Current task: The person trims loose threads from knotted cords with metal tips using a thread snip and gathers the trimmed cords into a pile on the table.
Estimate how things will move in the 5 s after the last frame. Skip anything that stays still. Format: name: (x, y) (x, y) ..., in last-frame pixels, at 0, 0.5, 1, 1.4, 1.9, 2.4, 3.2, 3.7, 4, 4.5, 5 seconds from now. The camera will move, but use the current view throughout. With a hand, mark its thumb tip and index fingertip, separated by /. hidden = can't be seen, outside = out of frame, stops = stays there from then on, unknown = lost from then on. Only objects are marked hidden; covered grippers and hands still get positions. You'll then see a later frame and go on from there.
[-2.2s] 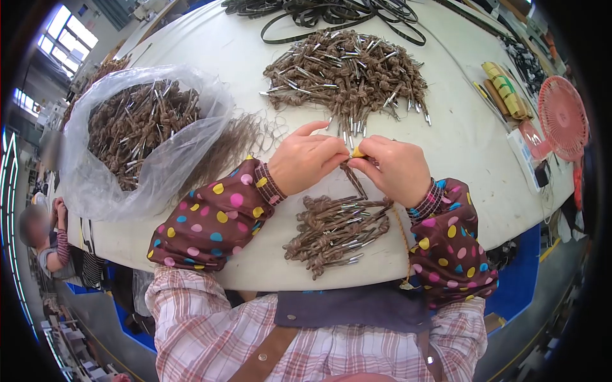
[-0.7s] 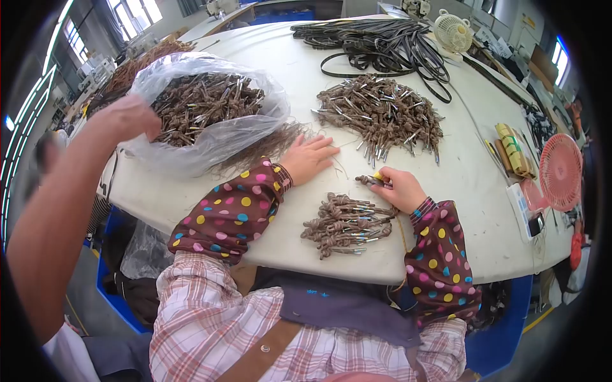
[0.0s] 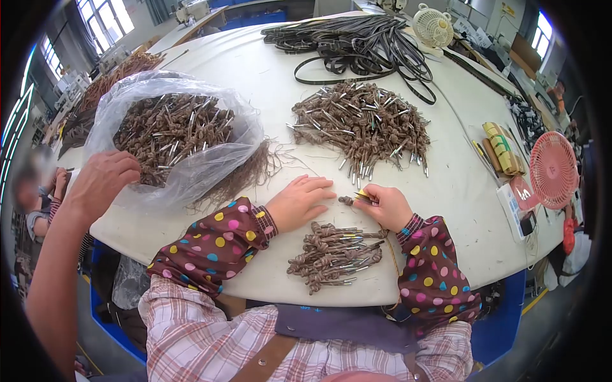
metal thread snip on a string: (368, 199) (354, 192) (367, 177) (371, 168) (375, 158) (376, 155) (352, 184) (352, 191) (354, 186) (356, 189) (359, 183)
brown knotted cord with metal tips: (350, 201) (337, 197) (336, 189) (334, 190) (333, 190) (332, 191) (327, 182) (331, 190) (331, 192) stops
left hand: (323, 209)/(332, 194) (324, 207)/(331, 191) (322, 194)/(324, 185) (321, 192)/(325, 183) (323, 193)/(326, 185) (323, 194)/(322, 187) (314, 180)/(319, 177) (316, 195)/(326, 177) (318, 200)/(327, 187) (323, 202)/(329, 190) (324, 199)/(331, 192)
right hand: (354, 205)/(365, 201) (343, 199)/(347, 186) (358, 179)/(359, 167) (381, 155)/(402, 130) (369, 161)/(371, 143) (372, 157)/(381, 133) (344, 191)/(345, 177) (352, 191)/(347, 185) (345, 192)/(346, 183) (339, 193)/(343, 185) (339, 189)/(341, 186)

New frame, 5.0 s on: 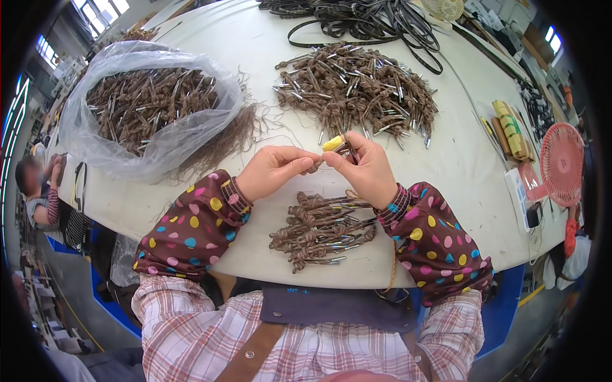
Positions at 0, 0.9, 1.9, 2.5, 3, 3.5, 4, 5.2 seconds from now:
metal thread snip on a string: (350, 150) (348, 152) (335, 152) (336, 160) (336, 159) (335, 161) (335, 156) (449, 125)
brown knotted cord with metal tips: (317, 163) (318, 163) (314, 174) (313, 184) (314, 184) (314, 185) (313, 185) (313, 173)
left hand: (310, 167)/(318, 159) (306, 166)/(312, 160) (302, 165)/(299, 167) (308, 175)/(306, 176) stops
right hand: (326, 156)/(329, 152) (326, 160)/(329, 157) (327, 168)/(332, 157) (326, 175)/(325, 163) (327, 176)/(326, 158) (327, 176)/(326, 158) (324, 175)/(329, 150) (449, 127)/(427, 127)

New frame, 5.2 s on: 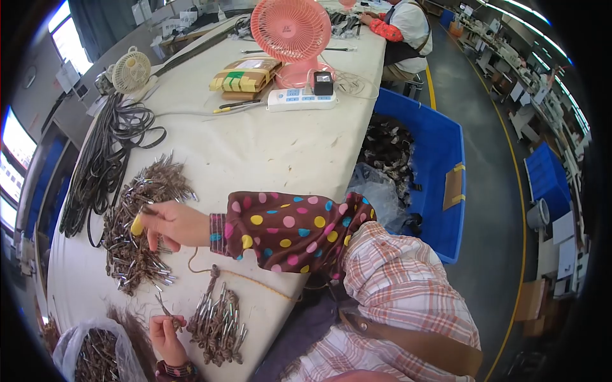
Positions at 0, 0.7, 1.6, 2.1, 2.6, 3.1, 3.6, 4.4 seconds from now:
metal thread snip on a string: (148, 212) (324, 121) (176, 277) (162, 293) (158, 287) (167, 300) (176, 303) (177, 305)
right hand: (144, 219)/(146, 231) (312, 114)/(286, 132) (178, 285)/(184, 288) (164, 297)/(152, 293) (160, 305)/(150, 295) (166, 312)/(166, 292) (172, 313)/(178, 299) (176, 315)/(176, 303)

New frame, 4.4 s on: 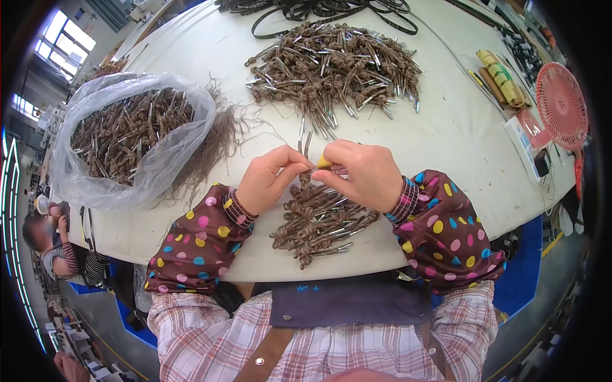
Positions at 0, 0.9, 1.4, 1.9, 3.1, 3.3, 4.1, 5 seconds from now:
metal thread snip on a string: (333, 170) (353, 124) (346, 129) (342, 136) (330, 169) (343, 147) (340, 169) (351, 140)
brown knotted cord with metal tips: (304, 160) (324, 152) (318, 162) (319, 163) (309, 163) (305, 163) hidden (330, 138)
left hand: (303, 165)/(303, 165) (273, 135)/(275, 125) (300, 174)/(309, 162) (301, 170)/(306, 169) (299, 164)/(300, 161) (297, 164)/(299, 162) (311, 114)/(294, 115) (289, 133)/(291, 116)
right hand: (318, 176)/(333, 166) (328, 139)/(328, 125) (324, 146)/(323, 134) (322, 152)/(315, 129) (318, 176)/(333, 164) (324, 161)/(333, 138) (332, 183)/(335, 169) (338, 146)/(342, 118)

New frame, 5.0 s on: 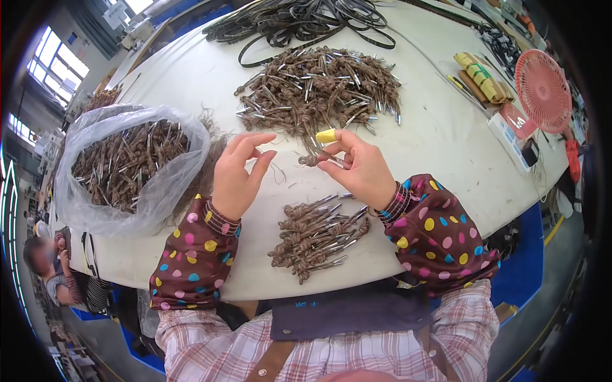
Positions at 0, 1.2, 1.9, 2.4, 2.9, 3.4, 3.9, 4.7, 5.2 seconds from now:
metal thread snip on a string: (335, 159) (327, 170) (328, 166) (333, 162) (330, 167) (326, 168) (324, 179) (337, 167) (334, 167)
brown knotted cord with metal tips: (316, 159) (309, 172) (309, 175) (311, 162) (311, 171) (313, 185) (315, 192) (308, 170) (308, 180)
left hand: (278, 158)/(278, 142) (294, 171)/(295, 166) (294, 168)/(295, 166) (293, 171)/(295, 152) (292, 175)/(302, 163) (292, 172)/(297, 167) (302, 179)/(302, 176) (295, 173)/(304, 159) (298, 183)/(304, 176)
right hand: (323, 166)/(325, 140) (317, 178)/(332, 163) (320, 177)/(331, 158) (319, 170)/(324, 166) (318, 174)/(322, 178) (318, 176)/(329, 163) (318, 186)/(329, 176) (322, 178)/(320, 171) (321, 180)/(318, 158)

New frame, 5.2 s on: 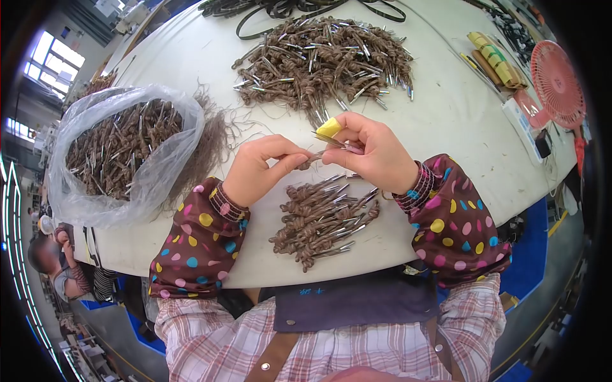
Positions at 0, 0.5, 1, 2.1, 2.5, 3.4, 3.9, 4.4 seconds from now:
metal thread snip on a string: (342, 145) (337, 153) (349, 133) (335, 153) (334, 154) (328, 128) (378, 104) (359, 121)
brown knotted cord with metal tips: (313, 159) (310, 169) (316, 155) (305, 147) (305, 157) (322, 168) (358, 121) (340, 136)
left hand: (302, 162)/(308, 155) (302, 168)/(313, 166) (299, 157)/(302, 155) (296, 147)/(302, 147) (300, 147)/(305, 150) (314, 160)/(313, 164) (234, 142)/(237, 112) (342, 146)/(344, 130)
right hand: (327, 159)/(325, 134) (323, 163)/(323, 132) (329, 141)/(329, 112) (319, 159)/(334, 147) (318, 160)/(325, 153) (322, 147)/(326, 123) (358, 108)/(366, 84) (347, 126)/(351, 96)

